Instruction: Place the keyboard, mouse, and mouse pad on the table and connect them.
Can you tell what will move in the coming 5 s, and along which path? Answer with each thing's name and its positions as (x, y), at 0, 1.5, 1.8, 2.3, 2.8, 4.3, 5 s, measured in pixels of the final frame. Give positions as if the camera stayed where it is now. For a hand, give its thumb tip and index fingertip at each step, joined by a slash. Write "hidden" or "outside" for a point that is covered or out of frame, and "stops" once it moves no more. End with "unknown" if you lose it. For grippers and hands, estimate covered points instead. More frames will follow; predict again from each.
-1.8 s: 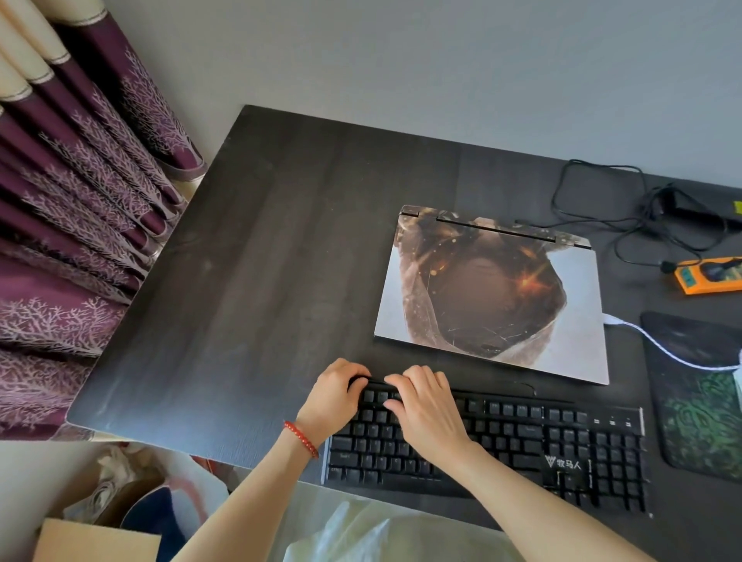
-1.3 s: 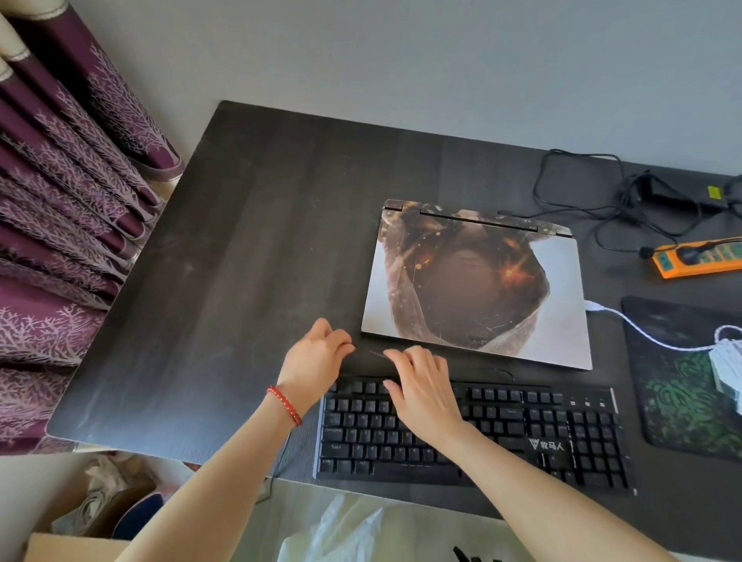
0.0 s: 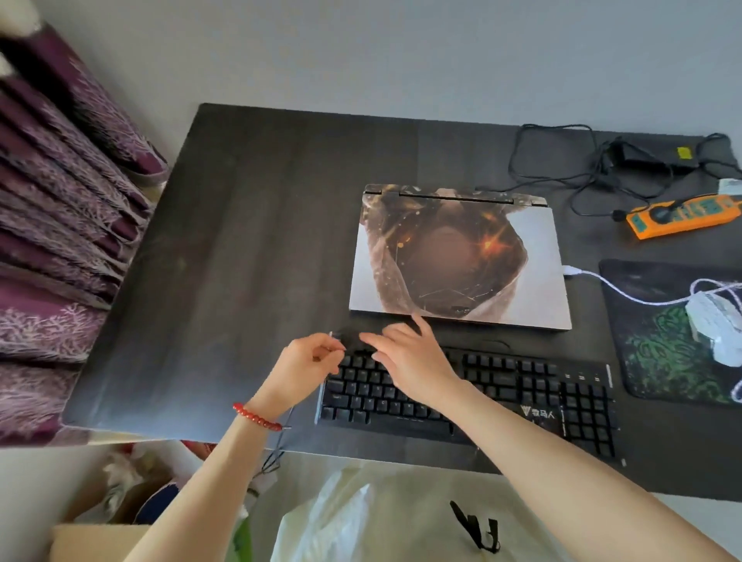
black keyboard USB cable: (345, 344) (108, 74) (41, 176) (87, 101) (287, 163) (207, 155) (239, 182)
left hand: (339, 351)/(344, 352) outside/(30, 268) (1, 118)/outside (27, 33)/(34, 18) (217, 206)/(240, 200) (178, 168)/(183, 163) (285, 186)/(299, 194)
right hand: (382, 352)/(365, 334) (279, 81)/(254, 89) (224, 180)/(211, 119) (196, 256)/(172, 233) (278, 140)/(259, 137) (267, 244)/(264, 232) (313, 231)/(310, 225)

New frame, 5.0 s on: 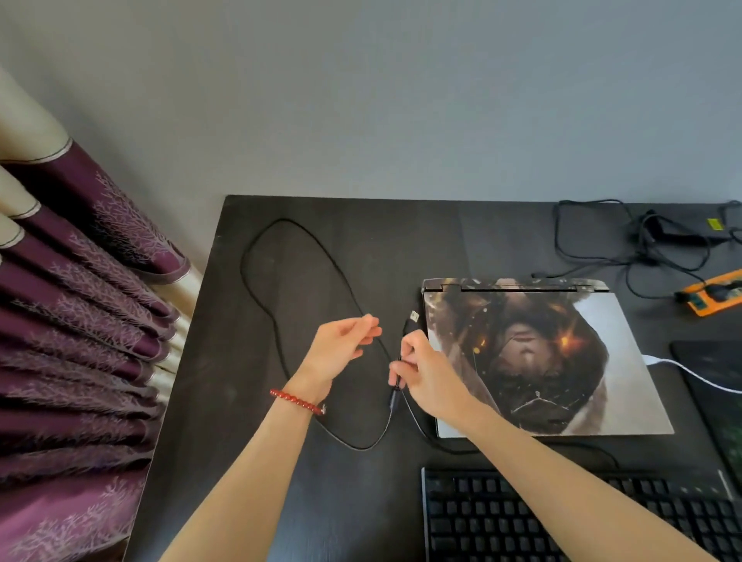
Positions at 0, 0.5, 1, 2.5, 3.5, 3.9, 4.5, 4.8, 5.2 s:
black keyboard USB cable: (313, 313) (315, 314) (307, 320) (304, 321) (302, 323) (301, 322) (302, 321) (299, 317) (296, 315)
left hand: (371, 317)/(382, 321) (376, 327)/(387, 323) (411, 365)/(414, 357) (405, 361)/(421, 339) (404, 380)/(420, 362) (406, 369)/(415, 355) (406, 367)/(418, 356) (410, 365)/(418, 353) (411, 361)/(417, 349)
right hand: (400, 360)/(403, 360) (420, 366)/(421, 364) (461, 374)/(467, 352) stops

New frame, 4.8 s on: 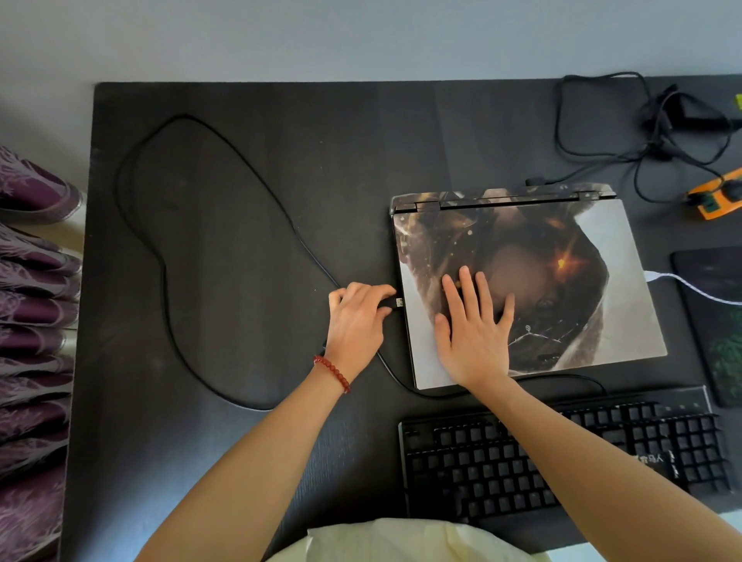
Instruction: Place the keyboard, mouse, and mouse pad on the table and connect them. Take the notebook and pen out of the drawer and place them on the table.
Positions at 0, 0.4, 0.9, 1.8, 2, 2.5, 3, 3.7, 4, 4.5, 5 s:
left hand: (381, 308)/(389, 293) (381, 304)/(388, 288) (387, 306)/(394, 289) (512, 379)/(507, 342) (707, 504)/(699, 458) outside outside unknown
right hand: (442, 315)/(447, 282) (442, 317)/(448, 283) (441, 317)/(448, 283) (562, 421)/(549, 388) outside/(733, 523) outside outside unknown

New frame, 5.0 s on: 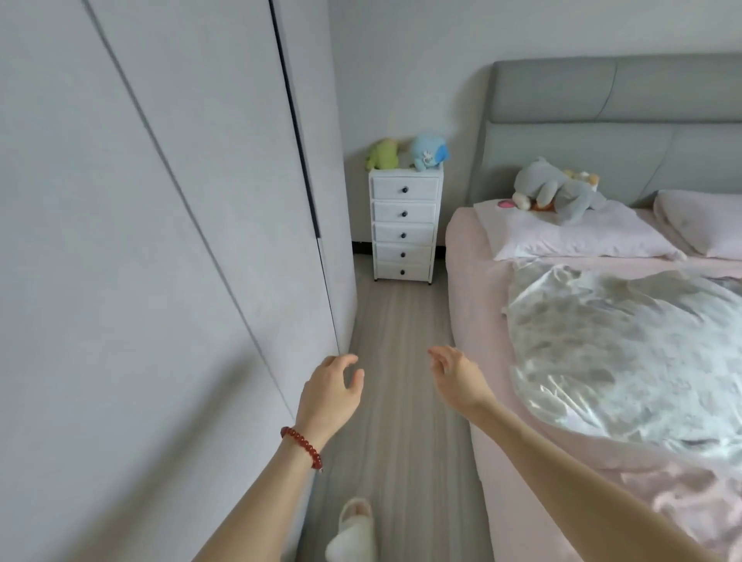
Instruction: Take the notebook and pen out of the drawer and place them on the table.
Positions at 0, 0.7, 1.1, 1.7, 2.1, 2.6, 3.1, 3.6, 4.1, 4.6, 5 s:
purple illustrated notebook: hidden hidden hidden hidden (398, 147) (398, 147) (401, 160) (403, 162) (404, 161) (410, 140) (410, 143)
black pen: hidden hidden hidden hidden (412, 180) (412, 180) (409, 200) (409, 197) (408, 197) (413, 175) (409, 175)
left hand: (358, 369)/(357, 357) (400, 187)/(400, 188) (390, 169)/(389, 170) (386, 176)/(386, 176) (390, 194)/(392, 193) (393, 198)/(393, 203) (398, 205)/(393, 195) (393, 204)/(392, 199) (400, 204)/(390, 199) (400, 188)/(406, 179) (403, 191)/(399, 187)
right hand: (436, 360)/(426, 351) (442, 193)/(438, 196) (422, 166)/(421, 168) (402, 191)/(400, 196) (413, 184)/(412, 188) (406, 196)/(408, 203) (419, 211)/(418, 214) (420, 208)/(418, 210) (416, 211)/(418, 214) (419, 186)/(419, 188) (419, 176)/(422, 173)

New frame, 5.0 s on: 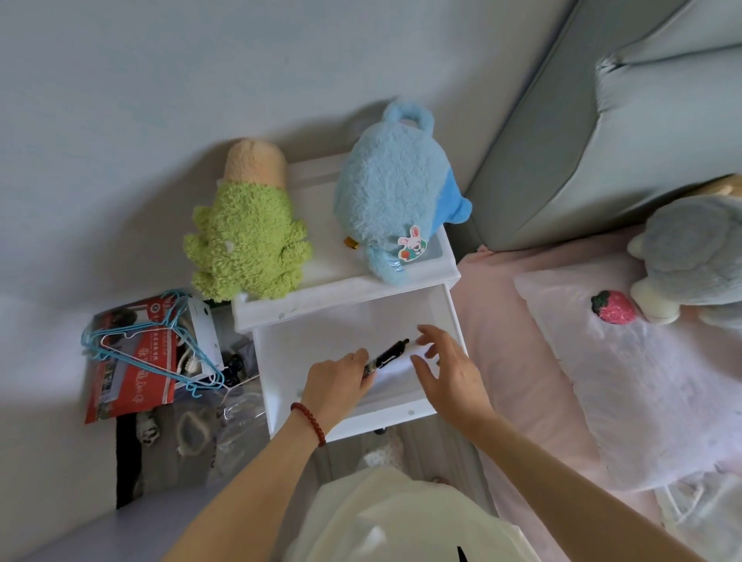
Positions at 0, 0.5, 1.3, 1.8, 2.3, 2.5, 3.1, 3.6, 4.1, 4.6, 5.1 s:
white plastic drawer: (362, 365) (369, 367) (357, 318) (408, 434) hidden hidden hidden hidden hidden hidden hidden
purple illustrated notebook: (392, 371) (308, 383) (158, 311) outside hidden hidden hidden hidden hidden hidden hidden
black pen: (383, 358) (270, 370) (163, 329) (610, 495) hidden hidden hidden hidden hidden hidden hidden
left hand: (369, 377)/(353, 370) (290, 366)/(274, 386) (201, 306)/(196, 319) (612, 448)/(584, 488) outside unknown
right hand: (414, 351)/(415, 325) (419, 457)/(377, 410) (381, 338)/(336, 313) (732, 495)/(741, 498) unknown

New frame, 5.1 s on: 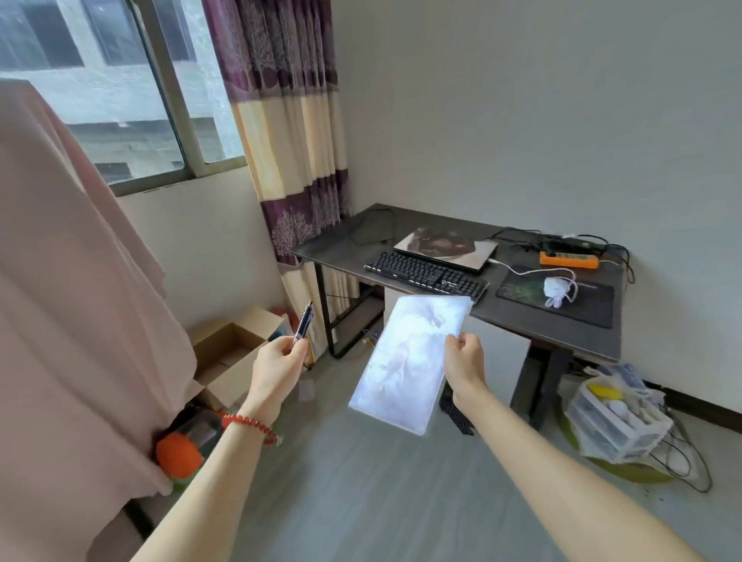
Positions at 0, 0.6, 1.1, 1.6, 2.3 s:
purple illustrated notebook: (410, 362) (367, 243) (342, 249) (348, 245) (356, 242)
black pen: (303, 326) (317, 225) (316, 228) (327, 240) (341, 237)
left hand: (304, 339)/(313, 352) (317, 229)/(320, 233) (316, 231)/(316, 235) (322, 242)/(324, 242) (337, 238)/(339, 239)
right hand: (451, 340)/(450, 347) (387, 234)/(386, 234) (360, 243)/(362, 246) (329, 253)/(336, 245) (341, 248)/(346, 243)

